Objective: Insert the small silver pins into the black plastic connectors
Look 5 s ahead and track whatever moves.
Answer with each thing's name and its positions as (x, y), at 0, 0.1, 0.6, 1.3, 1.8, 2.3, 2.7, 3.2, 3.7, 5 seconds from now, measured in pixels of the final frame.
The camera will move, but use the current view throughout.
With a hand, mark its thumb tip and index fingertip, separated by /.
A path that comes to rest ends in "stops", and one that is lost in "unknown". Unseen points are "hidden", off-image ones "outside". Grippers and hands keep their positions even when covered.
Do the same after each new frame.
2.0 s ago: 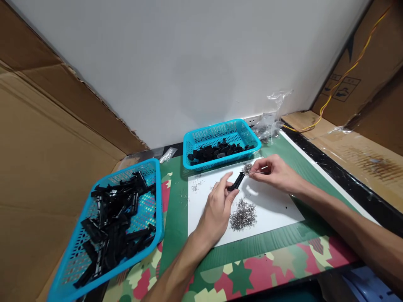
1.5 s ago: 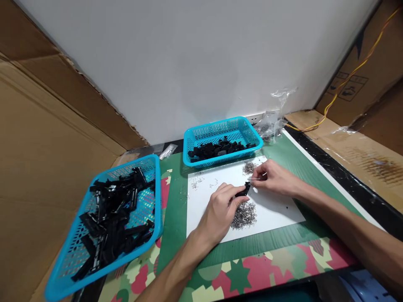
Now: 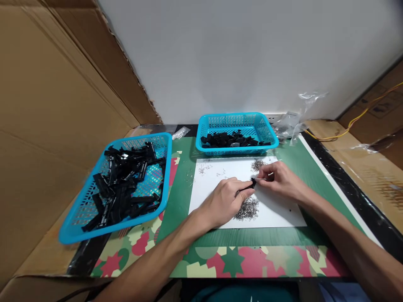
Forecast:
black plastic connector: (248, 185) (248, 185) (249, 181) (251, 181) (249, 180) (243, 164) (253, 169) (249, 168) (248, 171) (253, 183)
thin metal rod tool: (261, 180) hidden hidden hidden hidden (269, 189) (263, 182) (259, 181) hidden (264, 180)
left hand: (254, 190)/(258, 186) (252, 188)/(256, 184) (250, 186)/(255, 181) (250, 184)/(255, 181) (248, 180)/(252, 178) (246, 176)/(251, 175) (254, 184)/(257, 186) (252, 181)/(252, 185) (250, 178)/(254, 169) (253, 185)/(258, 183)
right hand: (258, 182)/(262, 187) (259, 180)/(260, 186) (264, 166)/(259, 169) (256, 169)/(262, 174) (267, 159)/(269, 168) (272, 200)/(275, 204) (258, 185)/(261, 187) (253, 185)/(254, 186) (260, 174)/(264, 181) (262, 181)/(265, 187)

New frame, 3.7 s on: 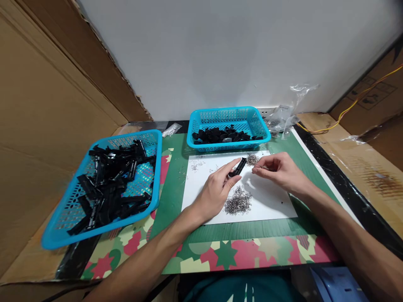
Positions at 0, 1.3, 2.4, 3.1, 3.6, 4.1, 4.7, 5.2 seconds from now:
black plastic connector: (239, 168) (245, 179) (221, 152) (229, 157) (236, 160) (234, 160) (241, 172) (242, 174)
thin metal rod tool: hidden (255, 175) (245, 171) (249, 165) hidden hidden hidden hidden
left hand: (241, 175)/(245, 165) (244, 181)/(250, 179) (227, 162)/(230, 162) (233, 167)/(235, 169) (237, 168)/(239, 176) (237, 168)/(238, 175) (240, 173)/(245, 172) (242, 175)/(248, 182)
right hand: (250, 170)/(255, 176) (253, 177)/(257, 183) (245, 171)/(239, 171) (247, 166)/(246, 167) (242, 174)/(239, 173) (238, 170)/(240, 173) (254, 168)/(254, 175) (250, 172)/(247, 174)

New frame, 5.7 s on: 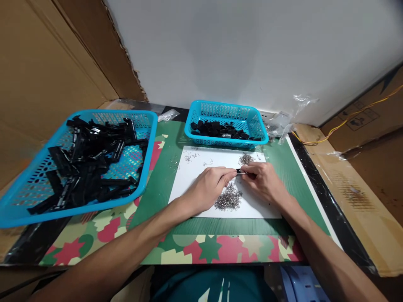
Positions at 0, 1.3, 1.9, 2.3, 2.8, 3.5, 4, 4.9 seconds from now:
black plastic connector: (237, 172) (238, 174) (239, 174) (237, 173) (236, 142) hidden hidden hidden
thin metal rod tool: hidden hidden (254, 158) (259, 155) (267, 151) (287, 142) hidden hidden
left hand: (236, 172)/(236, 186) (234, 177)/(241, 172) (235, 176)/(241, 173) (234, 173)/(233, 186) (240, 141)/(238, 151) (255, 129)/(245, 135) (220, 115)/(222, 116) (139, 142)/(137, 145)
right hand: (245, 174)/(249, 183) (248, 158)/(249, 165) (244, 163)/(249, 172) (241, 163)/(246, 173) (260, 150)/(256, 162) (280, 145)/(272, 152) (263, 155)/(257, 158) (255, 162)/(253, 164)

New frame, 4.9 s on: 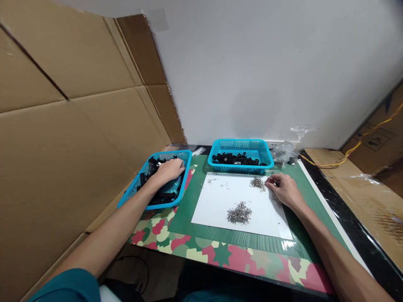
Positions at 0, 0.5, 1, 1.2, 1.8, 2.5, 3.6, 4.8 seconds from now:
black plastic connector: hidden (177, 163) (172, 163) (171, 165) (214, 173) (236, 188) (238, 187) (234, 181)
left hand: (183, 168)/(182, 171) (177, 164)/(179, 164) (176, 164)/(171, 165) (173, 159)/(170, 162) (215, 159)/(213, 167) (239, 183)/(245, 174) (246, 188)/(246, 188) (241, 190)/(244, 174)
right hand: (268, 183)/(267, 185) (268, 182)/(268, 183) (272, 182)/(272, 184) (273, 183)/(274, 185) (260, 183)/(262, 184) (251, 187)/(253, 187) (247, 192)/(246, 190) (252, 187)/(252, 188)

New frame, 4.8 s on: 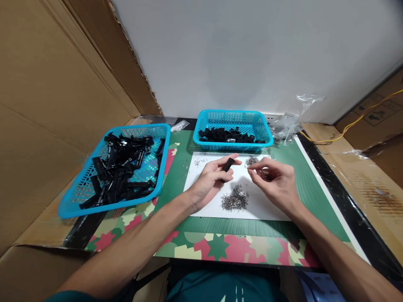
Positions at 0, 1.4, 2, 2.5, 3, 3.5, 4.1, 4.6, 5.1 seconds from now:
black plastic connector: (227, 165) (242, 179) stops
left hand: (236, 177)/(239, 156) (246, 185)/(251, 179) (248, 187)/(251, 180) (246, 185)/(251, 180) (245, 185)/(250, 179) (246, 188)/(249, 178) (245, 184)/(250, 175) stops
right hand: (251, 172)/(249, 173) (254, 177)/(255, 182) (255, 177)/(257, 182) (252, 176)/(257, 183) (257, 168)/(251, 171) (258, 161)/(258, 166) (253, 162)/(255, 168) stops

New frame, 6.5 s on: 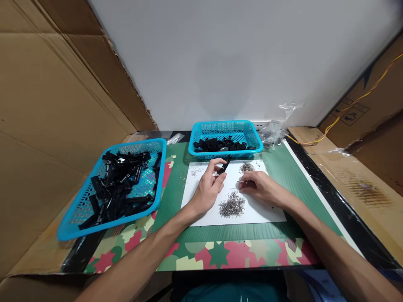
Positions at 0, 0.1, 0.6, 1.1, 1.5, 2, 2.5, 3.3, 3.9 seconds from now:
black plastic connector: (224, 166) (223, 166) (229, 169) (233, 170) (236, 174) (233, 177) (232, 173) (233, 171) (236, 172)
left hand: (227, 173)/(226, 164) (227, 173)/(227, 168) (231, 178)/(236, 179) (239, 183)/(240, 183) (242, 192)/(237, 191) (242, 193)/(234, 194) (240, 189)/(236, 189) (235, 184)/(229, 175) (236, 186)/(234, 168)
right hand: (242, 188)/(241, 192) (242, 187)/(242, 192) (243, 187)/(241, 188) (241, 186)/(242, 188) (238, 187)/(234, 189) (238, 190)/(237, 194) (239, 187)/(237, 191) (245, 183)/(237, 187) (244, 183)/(241, 185)

